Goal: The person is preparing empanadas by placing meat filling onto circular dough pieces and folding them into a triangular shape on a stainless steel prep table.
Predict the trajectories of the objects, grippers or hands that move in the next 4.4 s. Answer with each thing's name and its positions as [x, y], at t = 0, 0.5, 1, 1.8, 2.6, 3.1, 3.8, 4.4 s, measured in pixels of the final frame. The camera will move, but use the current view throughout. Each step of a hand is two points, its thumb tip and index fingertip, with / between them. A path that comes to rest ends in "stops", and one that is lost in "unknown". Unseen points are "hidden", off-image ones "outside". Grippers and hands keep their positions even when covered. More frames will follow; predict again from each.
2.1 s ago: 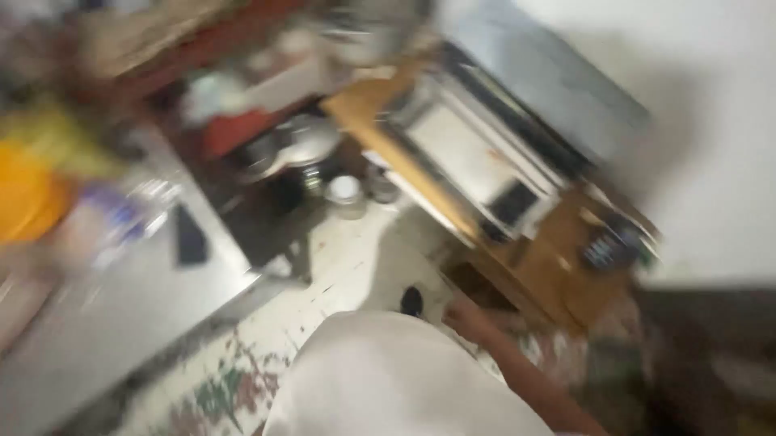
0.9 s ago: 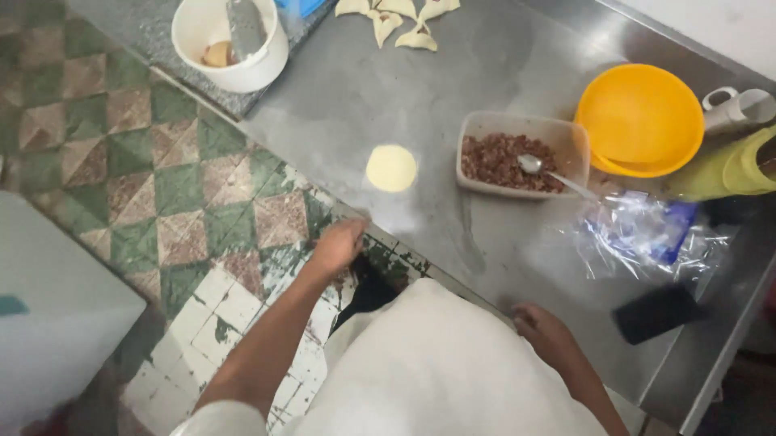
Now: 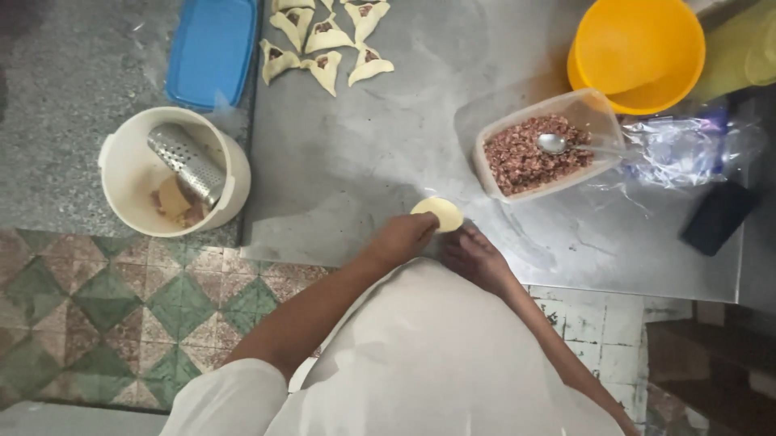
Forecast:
round dough disc (first empanada): [439, 214] [429, 203] [427, 206] [431, 215] [461, 235] [548, 253] [670, 233] [752, 268]
clear plastic separator film: hidden hidden hidden hidden hidden [533, 266] [650, 234] [638, 197]
left hand: [430, 231]/[435, 228] [433, 220]/[438, 216] [428, 233]/[428, 230] [393, 215]/[395, 220] [445, 207]/[443, 209] [576, 225]/[568, 222] [627, 237]/[624, 235] [614, 202]/[618, 188]
right hand: [458, 234]/[455, 224] [444, 219]/[443, 202] [438, 223]/[442, 220] [442, 228]/[449, 220] [481, 232]/[482, 218] [576, 235]/[558, 232] [703, 237]/[691, 232] [766, 271]/[768, 256]

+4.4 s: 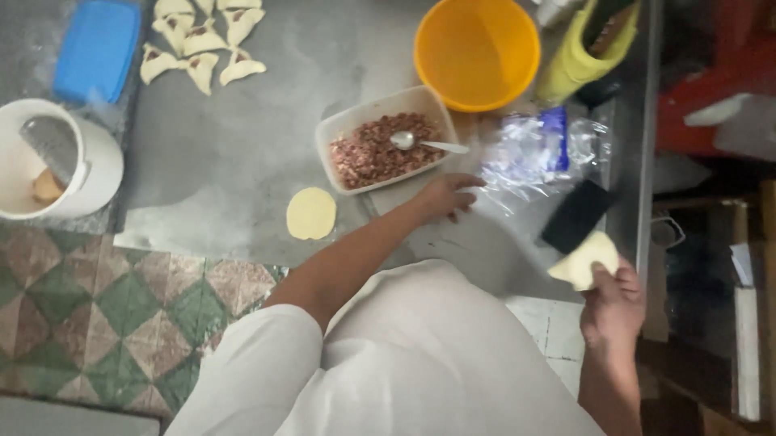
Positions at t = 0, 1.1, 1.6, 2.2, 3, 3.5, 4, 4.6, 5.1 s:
round dough disc (first empanada): [587, 262] [293, 162] [313, 167] [305, 163] [360, 127] [354, 116] [331, 114] [312, 118] [313, 124]
metal spoon: [417, 143] [422, 127] [406, 138] [386, 151] [376, 128] [351, 131] [325, 138] [289, 109] [318, 133]
left hand: [473, 196]/[482, 183] [268, 143]/[301, 141] [288, 146]/[320, 144] [263, 147]/[297, 139] [330, 97]/[364, 95] [323, 89]/[359, 90] [295, 88]/[336, 90] [274, 94]/[315, 89] [275, 105]/[314, 96]
right hand: [596, 264]/[603, 250] [432, 145]/[436, 142] [393, 155]/[395, 158] [386, 153]/[387, 152] [385, 158]/[381, 138] [346, 167]/[347, 142] [331, 180]/[329, 155] [309, 151]/[298, 127] [356, 167]/[334, 143]

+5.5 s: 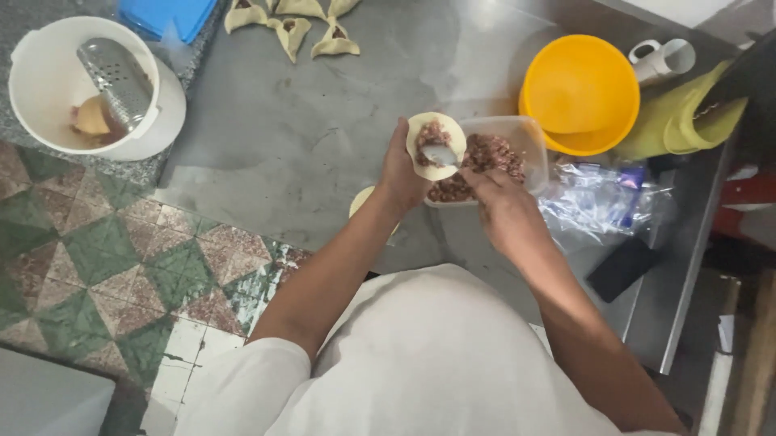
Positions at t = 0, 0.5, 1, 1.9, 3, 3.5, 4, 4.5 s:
round dough disc (first empanada): [435, 145] [449, 157] [438, 159] [401, 190] [333, 175] [339, 168] [337, 177] [333, 186]
metal spoon: [446, 159] [468, 156] [460, 178] [480, 164] [482, 157] stops
left hand: [403, 121]/[442, 120] [417, 134]/[453, 125] [406, 139]/[443, 127] [370, 161]/[410, 154] [318, 167]/[329, 160] [330, 173]/[337, 166] [327, 170]/[333, 167] [327, 168]/[330, 170]
right hand: [481, 197]/[463, 173] [508, 189]/[488, 172] [502, 212]/[489, 198] [459, 186]/[463, 170] [342, 172]/[342, 172] [331, 172]/[340, 174] [350, 182]/[349, 174] [339, 188]/[346, 186]

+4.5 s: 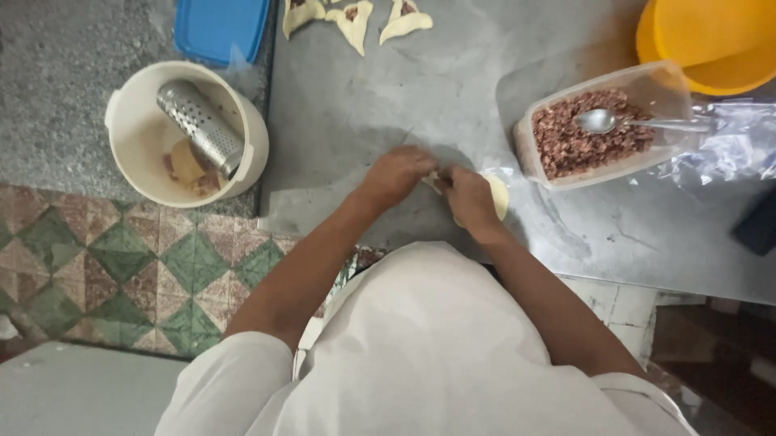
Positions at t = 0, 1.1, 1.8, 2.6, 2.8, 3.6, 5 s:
round dough disc (first empanada): [433, 180] [423, 178] [421, 182] [423, 183] [425, 184] [418, 178] [324, 46]
left hand: [426, 164]/[429, 165] [404, 170]/[406, 156] [405, 167]/[413, 155] [411, 165]/[419, 156] [423, 181]/[412, 179] [413, 198]/[404, 188] [326, 76]/[324, 65]
right hand: [438, 181]/[442, 176] [437, 169]/[439, 161] [432, 169]/[429, 163] [436, 172]/[434, 164] [435, 171]/[434, 165] [427, 190]/[431, 185] [546, 403]/[547, 394]

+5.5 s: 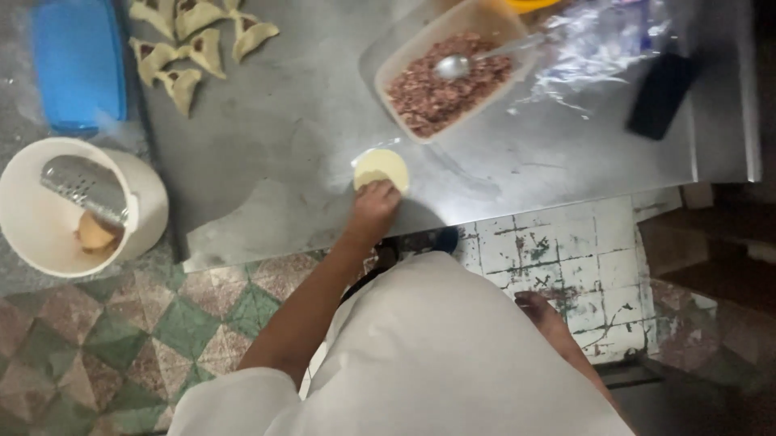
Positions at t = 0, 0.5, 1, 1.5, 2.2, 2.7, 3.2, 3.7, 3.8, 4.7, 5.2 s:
round dough disc: [381, 172] [404, 179] [405, 180] [409, 196] [394, 185] [451, 172] [454, 173] [371, 164] [368, 170] [514, 187] [594, 138]
left hand: [398, 197]/[396, 197] [399, 193]/[395, 189] [408, 196]/[404, 182] [413, 191]/[413, 188] [402, 180]/[405, 176] [450, 173]/[450, 171] [427, 171]/[427, 171] [360, 156]/[358, 157] [351, 153]/[349, 154] [485, 165]/[490, 167] [597, 163]/[594, 161]
right hand: [527, 296]/[512, 296] [545, 289]/[543, 277] [511, 253]/[507, 237] [417, 204]/[416, 187] [413, 179]/[416, 182] [460, 170]/[457, 174] [474, 177]/[472, 179] [491, 175]/[508, 159] [445, 191]/[464, 150] [510, 171]/[512, 163] [585, 152]/[571, 146]

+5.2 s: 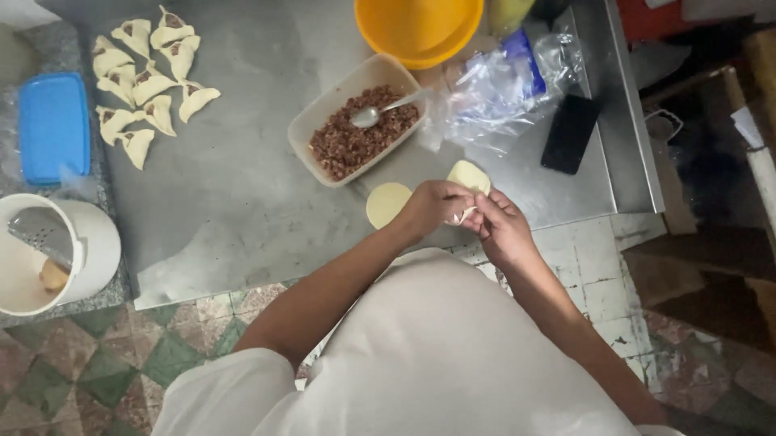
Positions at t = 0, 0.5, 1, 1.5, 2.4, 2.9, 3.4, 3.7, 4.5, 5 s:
round dough disc: [468, 184] [485, 193] [569, 250] [398, 198] [271, 207] [311, 186] [302, 180] [296, 169] [320, 126] [340, 128]
metal spoon: [378, 111] [378, 111] [378, 111] [378, 111] [398, 115] [403, 141] [404, 143] [395, 134] [328, 131] [338, 129]
clear plastic separator film: hidden [447, 180] [492, 106] hidden hidden hidden hidden hidden hidden hidden
left hand: [479, 206]/[482, 204] [429, 167]/[435, 170] [479, 129]/[493, 94] [403, 183]/[413, 170] [242, 187]/[283, 180] [290, 164]/[321, 164] [277, 159]/[310, 157] [267, 150]/[301, 142] [280, 120]/[316, 105] [302, 124]/[335, 110]
right hand: [477, 195]/[470, 190] [508, 203]/[504, 194] [578, 257]/[581, 241] [418, 198]/[410, 176] [416, 122]/[423, 114] [406, 145]/[414, 142] [412, 142]/[417, 139] [404, 139]/[407, 135] [358, 167]/[348, 150] [380, 162]/[365, 147]

